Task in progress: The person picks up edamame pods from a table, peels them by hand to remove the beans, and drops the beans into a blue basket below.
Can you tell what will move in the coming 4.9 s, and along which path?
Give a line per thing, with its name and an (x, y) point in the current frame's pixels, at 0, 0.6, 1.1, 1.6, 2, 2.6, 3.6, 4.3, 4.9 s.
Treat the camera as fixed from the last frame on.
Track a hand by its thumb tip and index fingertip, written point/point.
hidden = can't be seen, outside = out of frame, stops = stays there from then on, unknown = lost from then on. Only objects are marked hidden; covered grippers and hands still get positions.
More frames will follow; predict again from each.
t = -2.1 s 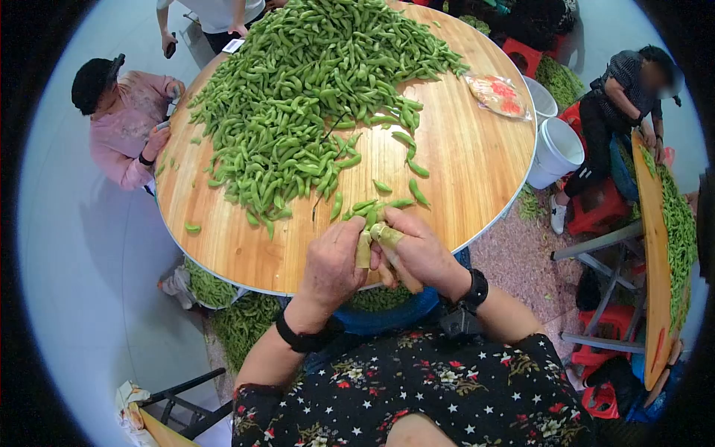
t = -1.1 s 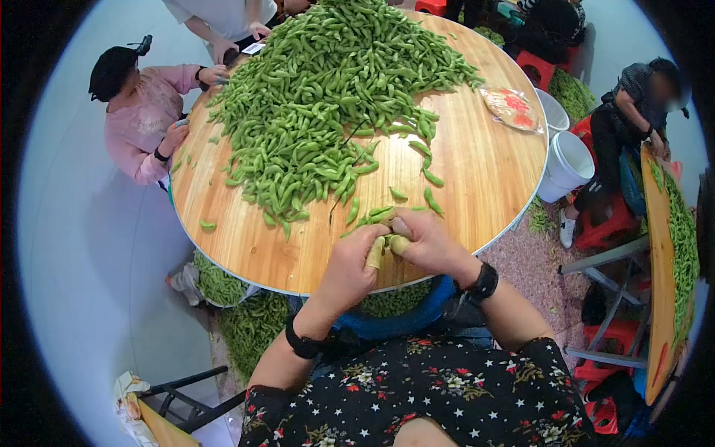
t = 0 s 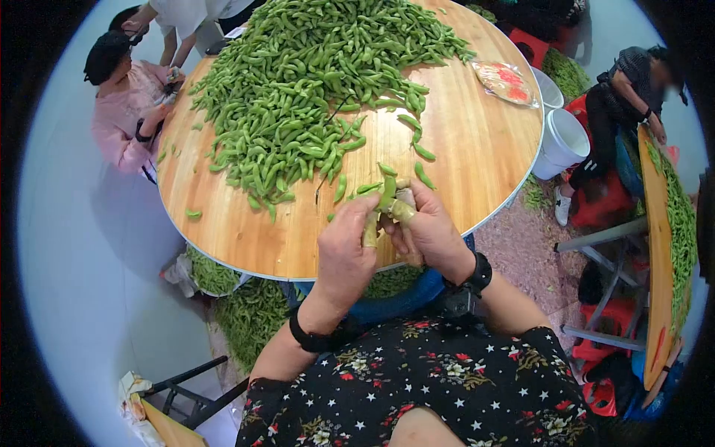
small wooden-handled knife: (409, 223) (395, 248) (396, 246) (386, 240) (378, 235) (395, 250) (402, 238) stops
green edamame pod: (388, 192) (386, 207) (400, 196) hidden hidden hidden hidden hidden hidden
green edamame pod: (254, 202) (254, 202) (254, 202) (254, 202) (252, 205) (366, 237) (383, 229) (303, 298) hidden
left hand: (363, 224)/(376, 200) (360, 230)/(371, 209) (371, 212)/(379, 197) (178, 261)/(183, 251) (251, 214)/(256, 198) (357, 245)/(360, 228) (367, 247)/(379, 226) (305, 297)/(302, 285) (362, 233)/(360, 220)
right hand: (385, 201)/(382, 193) (372, 214)/(362, 202) (379, 204)/(367, 206) (395, 288)/(385, 282) (373, 242)/(372, 228) (388, 240)/(385, 245) (387, 233)/(382, 227) (396, 282)/(396, 273) (398, 243)/(387, 241)

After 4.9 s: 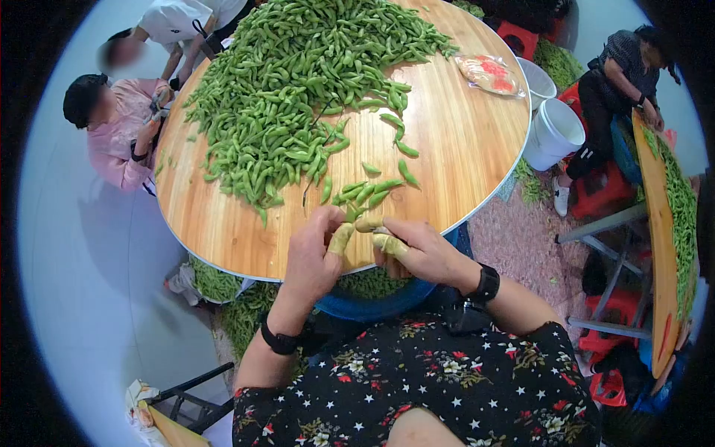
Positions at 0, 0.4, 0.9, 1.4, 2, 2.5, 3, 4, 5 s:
small wooden-handled knife: (384, 235) (386, 252) (384, 251) (401, 256) (383, 222) (386, 214) (381, 234) hidden (380, 245)
green edamame pod: (350, 213) (359, 219) (361, 221) (365, 225) (358, 219) (355, 221) (365, 238) (290, 277) (286, 279)
green edamame pod: (327, 211) (327, 211) (327, 211) (327, 211) (327, 211) (327, 211) (327, 211) (327, 211) (359, 213)
left hand: (345, 231)/(343, 219) (349, 239)/(351, 214) (350, 244)/(355, 213) (359, 242)/(359, 217) (359, 230)/(361, 219) (363, 239)/(354, 224) (354, 243)/(355, 235) (278, 274)/(277, 262) (345, 235)/(349, 210)
right hand: (379, 239)/(369, 238) (371, 235)/(361, 233) (370, 234)/(362, 231) (370, 225)/(360, 233) (364, 227)/(368, 230) (360, 223)/(362, 218) (361, 246)/(369, 232) (381, 278)/(377, 270) (367, 231)/(356, 227)

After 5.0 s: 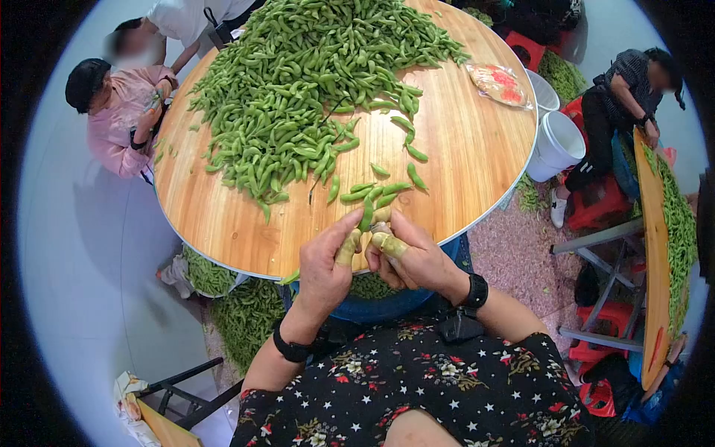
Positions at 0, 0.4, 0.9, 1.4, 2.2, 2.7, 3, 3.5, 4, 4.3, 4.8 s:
small wooden-handled knife: (390, 248) (406, 266) (403, 267) (405, 268) (402, 229) (408, 235) (407, 251) (411, 243) (415, 235) (405, 247) (394, 238)
green edamame pod: (368, 215) (369, 233) (378, 232) (373, 228) (379, 223) (380, 237) (381, 249) (387, 245) (382, 235) (376, 251) hidden
left hand: (354, 236)/(360, 211) (350, 238)/(369, 228) (366, 250)/(367, 233) (371, 243)/(371, 231) (369, 235)/(370, 225) (380, 245)/(377, 226) (380, 254)/(382, 243) (381, 251)/(384, 240) (373, 251)/(376, 240) (368, 255)/(370, 248) (291, 291)/(295, 278)
right hand: (378, 233)/(366, 229) (381, 235)/(364, 235) (380, 241)/(371, 241) (379, 236)/(373, 244) (380, 235)/(378, 225) (386, 243)/(386, 240) (393, 259)/(396, 249) (395, 246)/(398, 237) (391, 244)/(390, 234) (384, 257)/(389, 246) (386, 255)/(384, 249)

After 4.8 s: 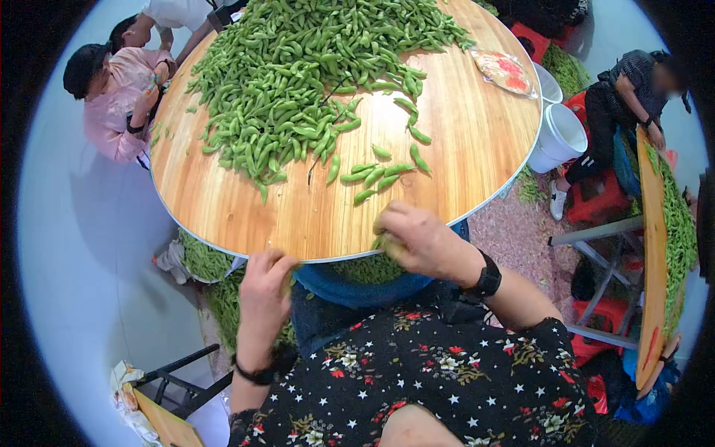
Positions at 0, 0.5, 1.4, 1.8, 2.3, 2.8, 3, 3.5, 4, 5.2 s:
small wooden-handled knife: (397, 220) (386, 212) (400, 232) (409, 249) (404, 208) (389, 215) (401, 214) (430, 212) (408, 189) (449, 195)
green edamame pod: (333, 169) (332, 166) (379, 206) (376, 212) (373, 209) (357, 245) hidden hidden hidden hidden
thin dark twig: (332, 91) (332, 91) (332, 91) (332, 91) (332, 91) (332, 91) (332, 91) (311, 97) (275, 110) hidden
left hand: (288, 275)/(293, 261) (325, 180)/(320, 171) (362, 227)/(376, 195) (366, 229)/(367, 207) (357, 224)/(363, 207) (338, 257)/(343, 238) (283, 270)/(284, 255) (323, 87)/(323, 84) (258, 91)/(271, 89) (274, 142)/(239, 105)
right hand: (388, 238)/(385, 232) (373, 217)/(366, 197) (387, 217)/(373, 213) (385, 216)/(372, 215) (385, 211)/(390, 197) (389, 221)/(389, 212) (399, 268)/(393, 259) (425, 217)/(415, 210) (395, 197)/(392, 200) (439, 196)/(432, 183)

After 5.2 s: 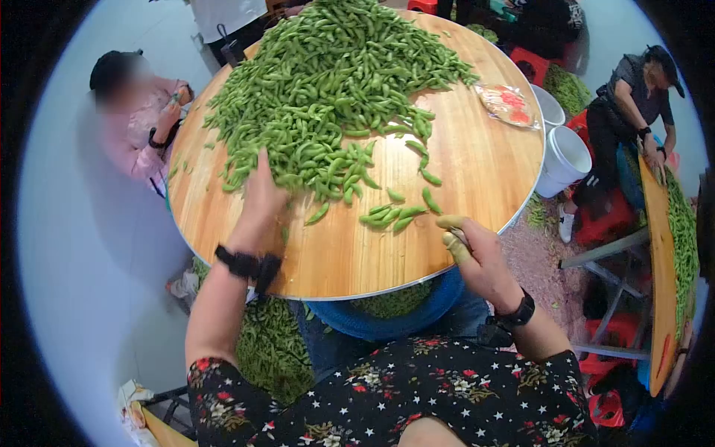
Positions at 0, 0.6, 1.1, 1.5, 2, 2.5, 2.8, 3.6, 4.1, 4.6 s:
small wooden-handled knife: (459, 236) (448, 233) (432, 235) (397, 246) (404, 250) (421, 277) (416, 282) (421, 271) (406, 277) (415, 268)
bunch of green edamame pods: (313, 175) (341, 169) (345, 169) (344, 179) stops
green edamame pod: hidden hidden hidden (382, 213) (383, 216) (389, 241) (388, 243) (392, 284) (399, 285) (395, 273)
left hand: (293, 184)/(259, 147) (343, 128)/(347, 125) (391, 190)/(387, 178) (367, 231)/(372, 212) (366, 234)/(377, 206) (381, 257)/(383, 234) (381, 262)/(382, 244) (387, 286)/(391, 290) (395, 299)/(396, 285) (385, 294)/(388, 285)
right hand: (450, 238)/(444, 225) (441, 234)/(434, 227) (421, 227)/(415, 234) (388, 231)/(377, 227) (391, 229)/(381, 224) (401, 242)/(386, 240) (398, 247)/(386, 247) (399, 288)/(400, 280) (405, 286)/(403, 273) (405, 273)/(400, 259)

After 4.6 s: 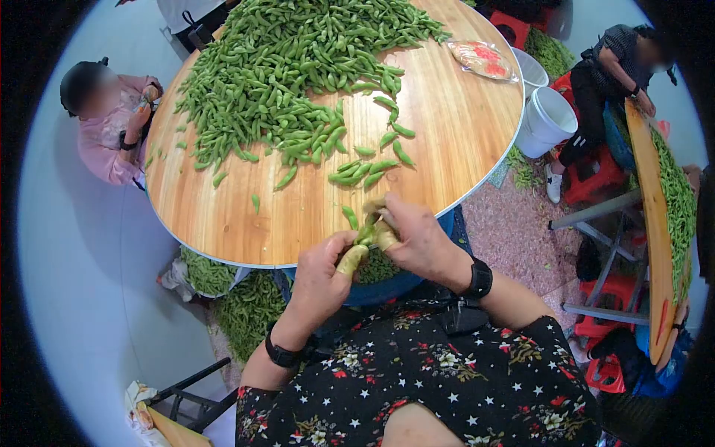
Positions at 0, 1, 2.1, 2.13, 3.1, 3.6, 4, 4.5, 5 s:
small wooden-handled knife: (387, 222) (380, 244) (405, 229) (405, 230) hidden hidden (391, 255) (379, 222) (393, 243)
green edamame pod: (351, 217) (351, 217) (351, 217) (351, 217) (351, 217) (353, 211) (354, 206) (356, 200) (359, 209)
left hand: (357, 253)/(360, 244) (367, 244)/(375, 238) (365, 242)/(361, 231) (365, 243)/(362, 232) (334, 247)/(335, 232) (346, 186)/(355, 166) (363, 167)/(373, 148) (344, 213)/(345, 202) (348, 223)/(356, 201)
right hand: (376, 229)/(370, 214) (374, 248)/(377, 238) (379, 236)/(380, 222) (379, 237)/(380, 224) outside outside (375, 264)/(369, 252) (363, 220)/(356, 218) (374, 217)/(357, 228)

